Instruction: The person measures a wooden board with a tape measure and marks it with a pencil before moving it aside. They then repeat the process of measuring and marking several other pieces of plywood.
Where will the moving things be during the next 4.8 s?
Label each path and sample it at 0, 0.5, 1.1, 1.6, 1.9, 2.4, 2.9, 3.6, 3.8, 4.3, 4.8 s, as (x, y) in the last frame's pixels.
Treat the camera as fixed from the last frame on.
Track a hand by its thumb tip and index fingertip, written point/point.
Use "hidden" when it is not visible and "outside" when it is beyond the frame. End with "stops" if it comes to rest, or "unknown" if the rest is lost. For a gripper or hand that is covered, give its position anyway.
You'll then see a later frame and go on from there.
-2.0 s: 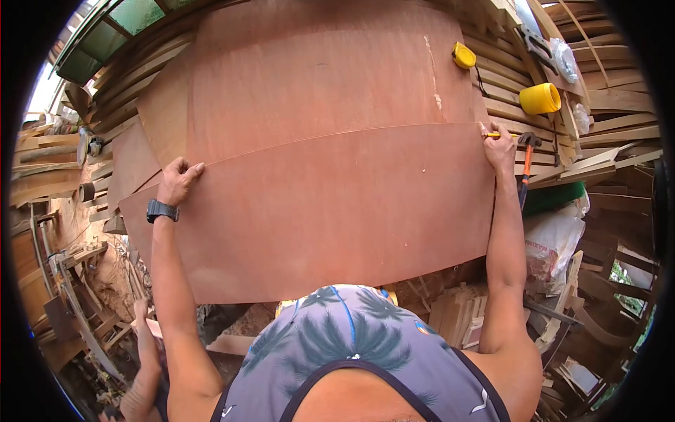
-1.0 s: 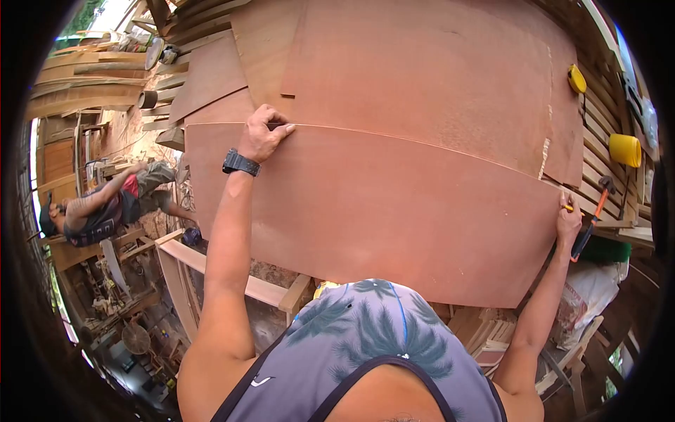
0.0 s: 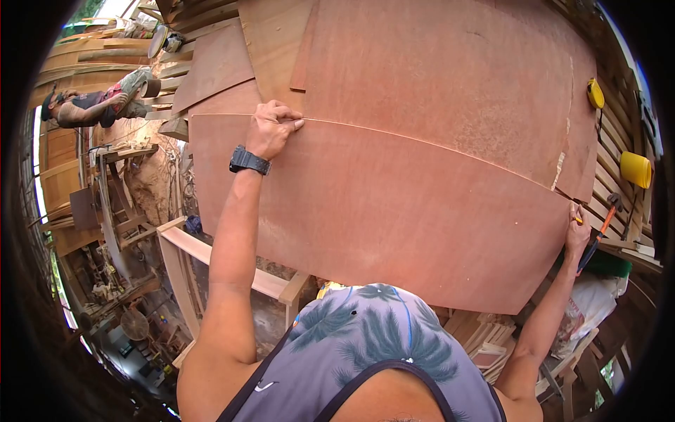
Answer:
reddish plywood panel: (371, 209) (408, 212) (439, 220) (439, 217) (436, 217) (368, 206) (428, 216) (418, 214) (428, 214) (363, 205) (364, 207)
yellow pencil: (578, 220) (576, 219) (581, 217) (584, 212) (582, 212) (582, 210) (586, 207) (507, 199) (499, 200) (442, 153) (329, 109)
right hand: (574, 211)/(581, 204) (572, 206)/(579, 203) (574, 202)/(583, 204) (577, 202)/(584, 199) (575, 199)/(583, 199) (576, 201)/(582, 197) (574, 195)/(586, 197) (493, 191)/(505, 171) (480, 194)/(497, 171) (426, 134)/(414, 135) (318, 109)/(319, 107)

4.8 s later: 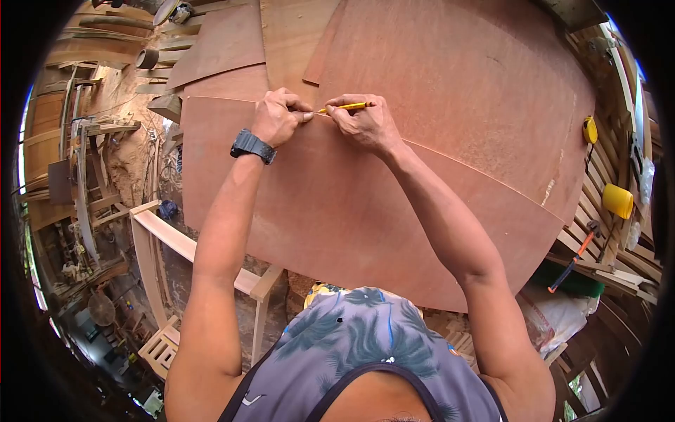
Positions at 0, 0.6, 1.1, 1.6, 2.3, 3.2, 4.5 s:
reddish plywood panel: (364, 211) (371, 213) (386, 227) (383, 224) (362, 213) (394, 215) (421, 125)
yellow pencil: (346, 108) (456, 151) (557, 213) (555, 212) (331, 106) (581, 238) (571, 214)
left hand: (306, 114)/(304, 109) (306, 114)/(306, 109) (302, 113)/(302, 110) (307, 114)/(306, 111) (306, 114)/(301, 101) (308, 114)/(306, 111) outside
right hand: (336, 107)/(335, 104) (450, 152)/(441, 149) (550, 207)/(547, 204) (553, 209)/(550, 207) (324, 111)/(325, 109) (576, 231)/(573, 228) (565, 207)/(569, 208)

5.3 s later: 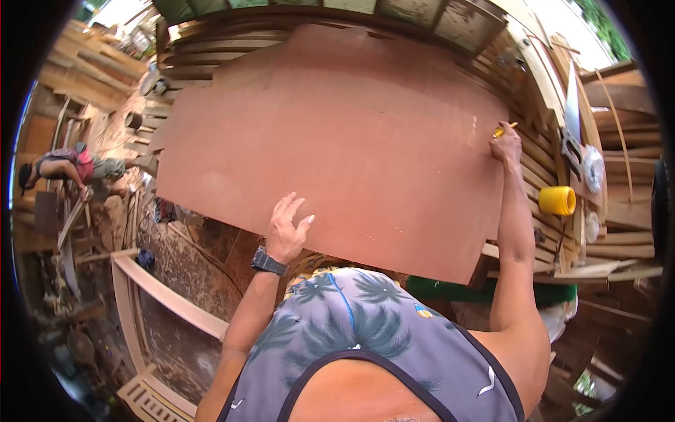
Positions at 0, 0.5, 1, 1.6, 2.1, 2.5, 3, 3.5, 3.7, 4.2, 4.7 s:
yellow pencil: (504, 130) (316, 186) (247, 197) (216, 91) (185, 117) (155, 138) (146, 156) (152, 156) stops
yellow tape measure: (498, 135) (293, 189) (234, 219) (162, 245) (150, 237) (152, 238) (154, 235) stops
left hand: (308, 217)/(299, 197) (288, 201)/(289, 180) (228, 219)/(231, 207) (160, 236)/(164, 238) (147, 230)/(150, 233) (148, 229)/(152, 236) stops
right hand: (495, 134)/(499, 121) (297, 199)/(295, 180) (239, 212)/(237, 202) (206, 96)/(212, 90) (172, 124)/(179, 122) (147, 136)/(152, 143) (145, 170)/(149, 174) (152, 170)/(155, 175) stops

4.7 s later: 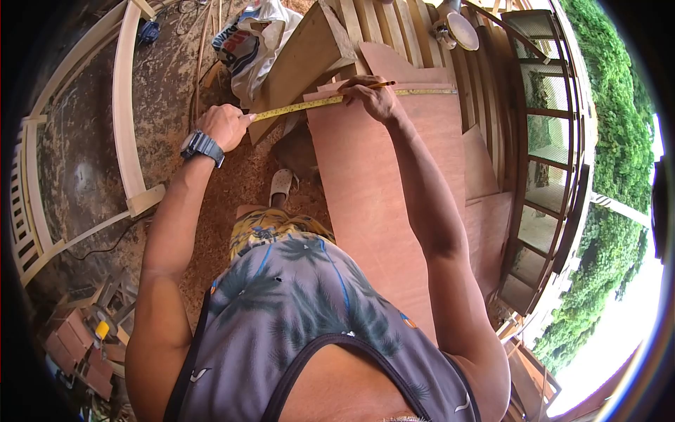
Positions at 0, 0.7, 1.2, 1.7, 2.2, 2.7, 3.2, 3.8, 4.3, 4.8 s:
yellow pencil: (373, 85) (423, 128) (424, 329) (404, 385) (404, 391) (392, 377) (410, 376) (407, 377) (394, 368) (397, 365)
yellow tape measure: (238, 120) (242, 127) (311, 298) (348, 369) (343, 370) (344, 371) (343, 375) (342, 372) (338, 368) (337, 367)
left hand: (252, 113)/(236, 125) (257, 124)/(247, 130) (328, 294)/(320, 294) (362, 369)/(355, 365) (356, 368)/(351, 366) (357, 370)/(356, 364) (351, 374)/(351, 370) (355, 370)/(355, 365) (351, 366)/(351, 360) (350, 366)/(352, 360)
right hand: (352, 87)/(342, 91) (412, 113)/(399, 110) (425, 321)/(423, 316) (407, 381)/(407, 376) (407, 387)/(407, 382) (396, 374)/(396, 368) (409, 375)/(410, 367) (403, 377)/(402, 368) (383, 371)/(380, 369) (385, 367)/(381, 365)

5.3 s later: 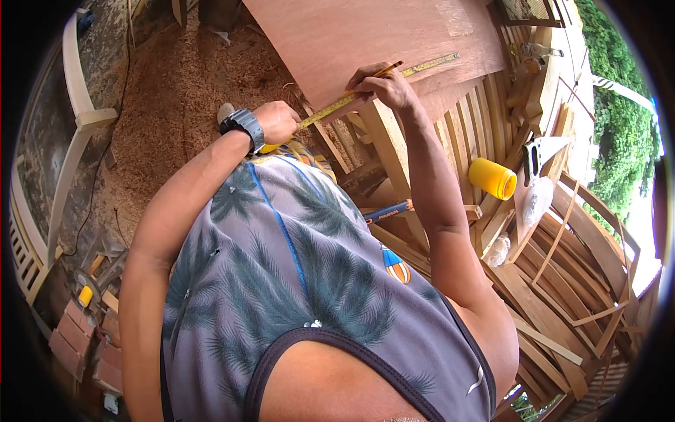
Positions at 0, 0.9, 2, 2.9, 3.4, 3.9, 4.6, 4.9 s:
yellow pencil: (382, 72) (380, 71) hidden (378, 73) (450, 74) (432, 93) (333, 7) (342, 10)
yellow tape measure: (270, 146) (270, 145) (269, 145) (271, 144) (282, 128) (246, 105) outside outside
left hand: (293, 128)/(296, 126) (294, 128)/(294, 125) (296, 127)/(295, 125) (294, 128)/(295, 125) (297, 120)/(297, 122) (275, 80)/(266, 73) outside outside

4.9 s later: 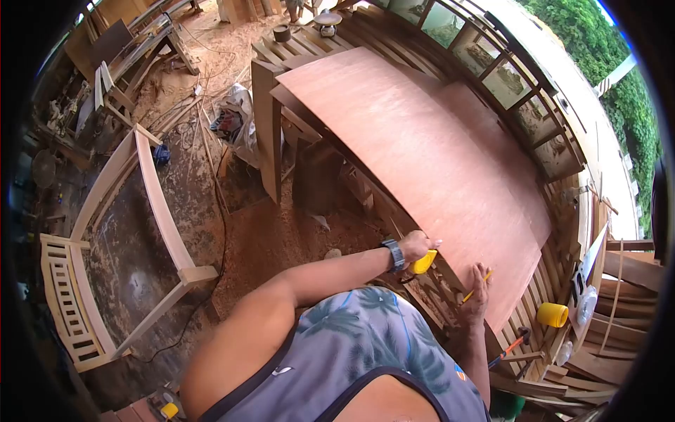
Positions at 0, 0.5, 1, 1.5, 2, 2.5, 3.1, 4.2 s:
reddish plywood panel: (427, 169) (459, 160) (470, 171) stops
yellow pencil: (476, 287) (503, 279) (464, 275) (436, 264) (455, 256) (454, 244) (454, 245) (406, 261)
yellow tape measure: (424, 261) (394, 243) (367, 203) (386, 223) (389, 219) (386, 250) (354, 296) (290, 353)
reddish plywood panel: (295, 105) (295, 105) (341, 119) (377, 140) (396, 175) (398, 178) (346, 194) (327, 352)
large plywood sheet with chipped streak: (501, 153) (501, 153) (501, 153) (501, 153) (433, 202) (441, 201) (436, 189) (447, 233)
left hand: (442, 241)/(430, 253) (415, 224)/(417, 232) (378, 179)/(382, 187) (398, 204)/(395, 213) (400, 202)/(395, 209) (400, 230)/(390, 241) (366, 290)/(375, 286) (295, 344)/(302, 338)
right hand: (463, 291)/(476, 267) (498, 280)/(503, 264) (458, 266)/(464, 260) (446, 249)/(437, 245) (465, 239)/(453, 235) (469, 228)/(453, 225) (469, 224)/(453, 222) (400, 263)/(398, 261)

